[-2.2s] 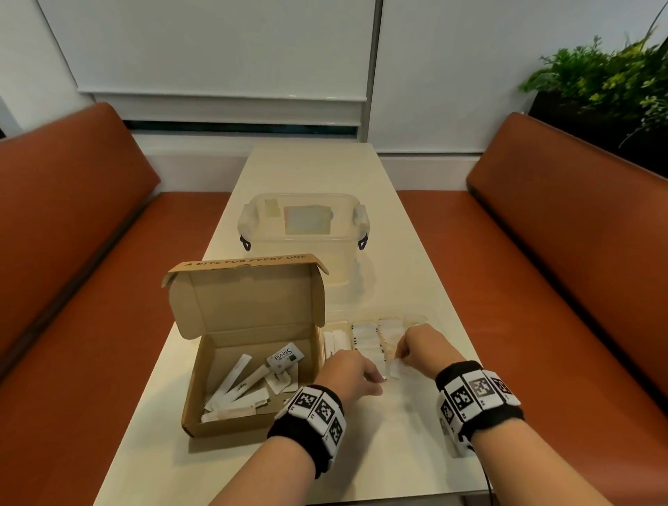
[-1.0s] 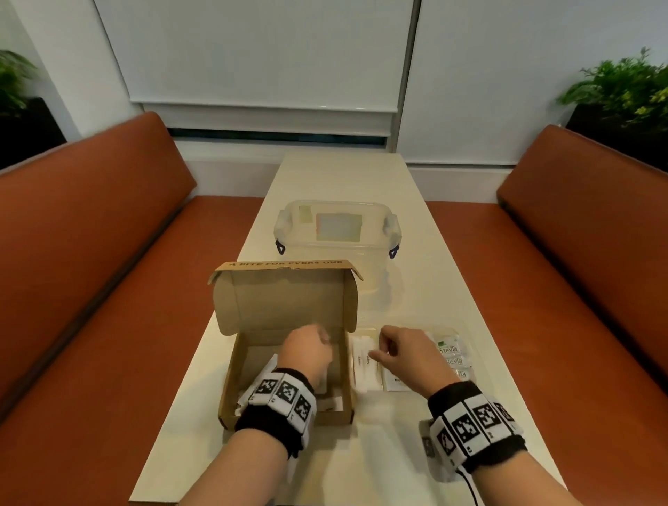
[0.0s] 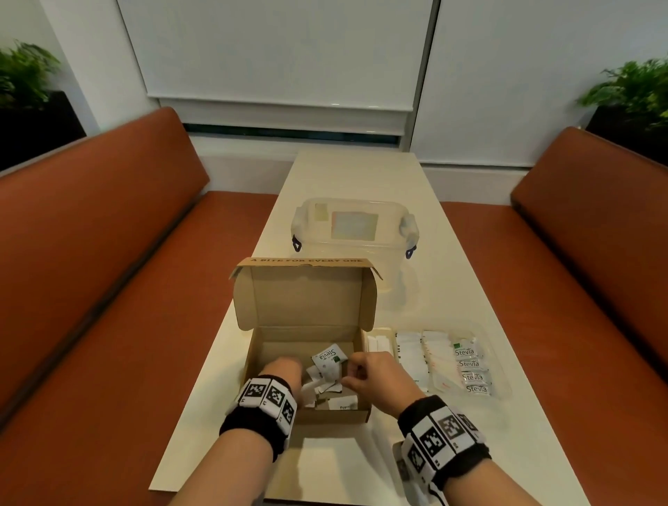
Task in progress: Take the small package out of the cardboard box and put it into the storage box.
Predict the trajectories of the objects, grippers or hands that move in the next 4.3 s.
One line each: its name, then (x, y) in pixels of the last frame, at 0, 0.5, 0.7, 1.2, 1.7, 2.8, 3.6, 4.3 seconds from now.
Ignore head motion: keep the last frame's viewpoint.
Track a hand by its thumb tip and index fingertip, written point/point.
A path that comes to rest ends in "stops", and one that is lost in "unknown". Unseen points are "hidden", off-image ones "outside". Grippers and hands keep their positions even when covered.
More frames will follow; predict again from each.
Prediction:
bunch of white sachets and sticks: (310, 386) (320, 349) (327, 349) (340, 353) (349, 350) (412, 363) (407, 368) (407, 371)
small white packet: hidden hidden hidden (346, 353) (362, 346) (442, 354) (445, 370) (442, 371)
left hand: (296, 396)/(293, 382) (325, 337)/(324, 335) (332, 333)/(333, 329) (341, 336)/(343, 338) (361, 345)/(358, 335) (426, 368)/(419, 357) (414, 372)/(411, 364) (417, 375)/(409, 364)
right hand: (339, 375)/(346, 379) (340, 352)/(340, 351) (336, 348)/(341, 345) (351, 344)/(352, 341) (363, 349)/(370, 344) (434, 362)/(441, 355) (456, 382)/(454, 377) (450, 379)/(458, 375)

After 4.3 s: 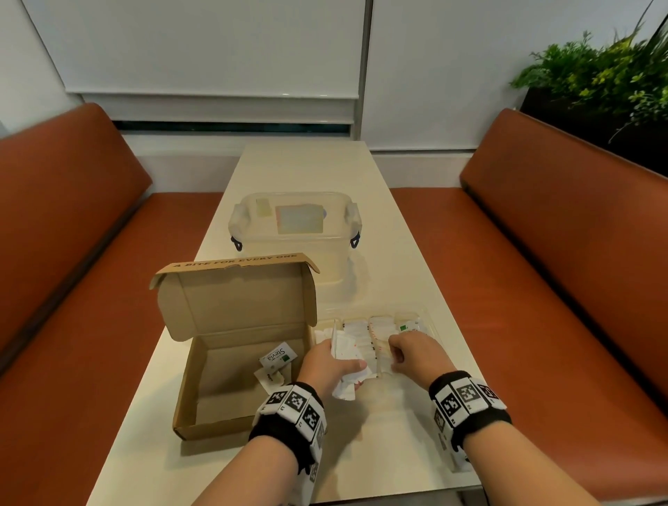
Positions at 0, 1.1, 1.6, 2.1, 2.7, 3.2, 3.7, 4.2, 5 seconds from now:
small white packet: hidden hidden hidden (363, 348) (402, 331) (405, 339) (391, 354) (390, 359) hidden
left hand: (363, 364)/(354, 354) (363, 366)/(355, 353) (363, 366)/(354, 353) (362, 339)/(362, 343) (363, 361)/(359, 355) (366, 363)/(358, 356) (364, 365)/(355, 357) (363, 364)/(355, 358) (352, 342)/(355, 341)
right hand: (397, 363)/(402, 359) (401, 364)/(377, 335) (401, 362)/(378, 335) (359, 357)/(365, 340) (399, 345)/(405, 331) (403, 345)/(406, 338) (400, 367)/(398, 365) (394, 368)/(404, 366) (356, 350)/(367, 348)

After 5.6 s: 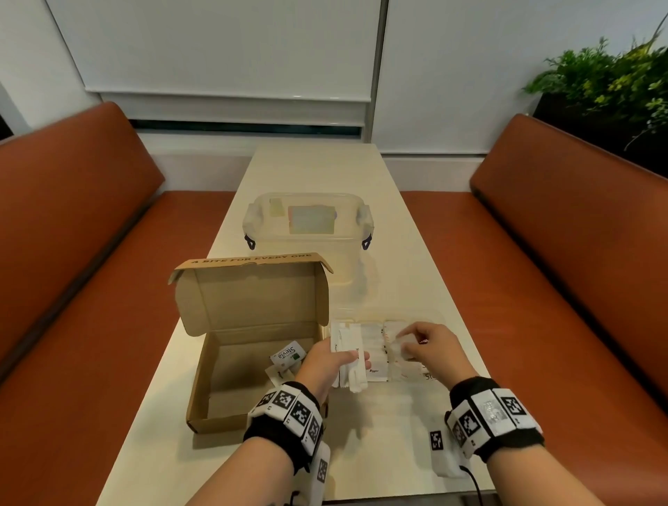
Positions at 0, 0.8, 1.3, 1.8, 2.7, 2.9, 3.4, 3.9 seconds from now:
bunch of white sachets and sticks: (349, 354) (351, 358) (351, 359) (351, 360) (343, 348) (339, 350) (319, 348) (314, 347)
small white packet: (405, 344) (403, 361) (396, 361) (397, 364) hidden hidden hidden hidden
thin white stick sachet: hidden hidden hidden hidden (357, 345) (361, 346) (349, 347) (336, 356)
left hand: (356, 355)/(354, 337) (359, 360)/(359, 342) (358, 362)/(360, 346) (357, 363)/(361, 348) (351, 350)/(349, 334) (352, 355)/(351, 344) (332, 358)/(333, 348) (328, 352)/(328, 346)
right hand: (408, 351)/(399, 339) (410, 373)/(416, 368) (409, 365)/(408, 365) (403, 374)/(394, 343) (354, 352)/(358, 341) (360, 351)/(365, 341) (349, 350)/(355, 344) (330, 359)/(342, 346)

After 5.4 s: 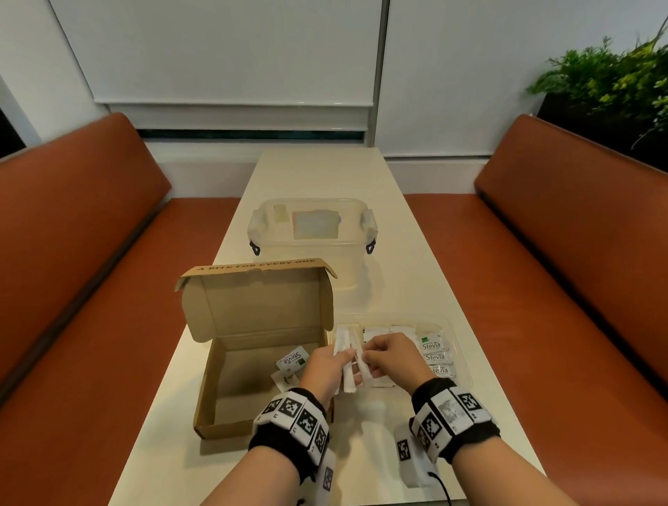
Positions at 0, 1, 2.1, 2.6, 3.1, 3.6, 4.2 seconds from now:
bunch of white sachets and sticks: (343, 356) (331, 349) (342, 354) (347, 349) (346, 359) stops
left hand: (351, 353)/(359, 352) (337, 346)/(344, 351) (344, 339)/(359, 352) (348, 341)/(356, 350) (333, 325)/(350, 351) (325, 338)/(339, 349) (322, 340)/(336, 347)
right hand: (366, 357)/(359, 358) (361, 359)/(364, 353) (356, 347)/(364, 356) (370, 356)/(365, 353) (361, 357)/(360, 352) (369, 351)/(356, 339) (342, 357)/(348, 339)

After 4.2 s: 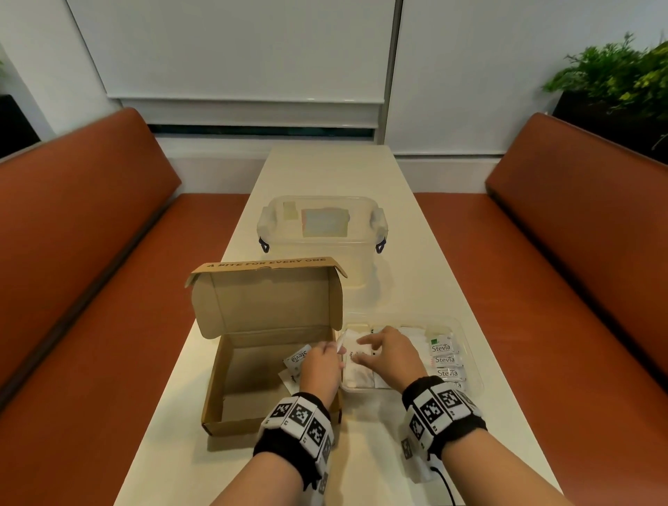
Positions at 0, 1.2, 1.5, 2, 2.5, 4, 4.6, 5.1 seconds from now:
thin white stick sachet: hidden hidden (361, 354) (370, 346) (368, 343) (349, 361) hidden hidden
left hand: (331, 340)/(345, 348) (329, 340)/(344, 347) (349, 350)/(358, 336) (367, 351)/(370, 337) (333, 357)/(337, 349) (336, 355)/(338, 353) (334, 346)/(335, 339) (300, 359)/(291, 348)
right hand: (351, 357)/(356, 339) (354, 367)/(350, 337) (373, 336)/(365, 339) (368, 335)/(373, 341) (370, 339)/(371, 340) (348, 364)/(350, 366) (361, 405)/(359, 398) (341, 370)/(347, 372)

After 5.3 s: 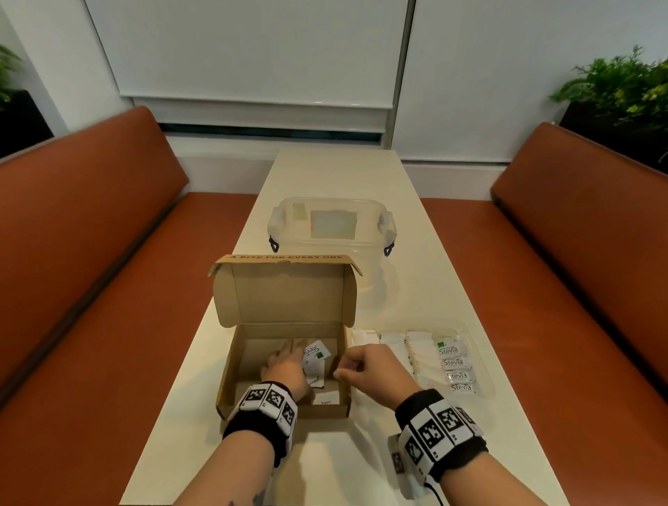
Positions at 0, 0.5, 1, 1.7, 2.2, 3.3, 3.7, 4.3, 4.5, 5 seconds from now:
bunch of small white packets: (314, 373) (311, 374) (290, 359) (283, 354) (290, 358) (255, 360) (258, 358) (277, 359) (322, 362) (443, 362)
white and green Stevia packet: (316, 352) (316, 352) (316, 352) (316, 352) hidden hidden hidden (305, 352) (342, 356) (479, 338)
left hand: (312, 393)/(304, 339) (311, 381)/(306, 367) (300, 349)/(293, 342) (288, 343)/(280, 340) (307, 347)/(300, 338) (277, 354)/(277, 354) (280, 352)/(281, 355) (293, 351)/(299, 349) (328, 353)/(333, 347) (393, 353)/(393, 344)
right hand: (333, 370)/(336, 374) (330, 374)/(329, 376) (324, 383)/(323, 375) (319, 379)/(325, 373) (312, 342)/(316, 342) (319, 365)/(322, 357) (318, 345)/(320, 346) (318, 358)/(315, 344) (345, 359)/(345, 340) (475, 339)/(451, 321)

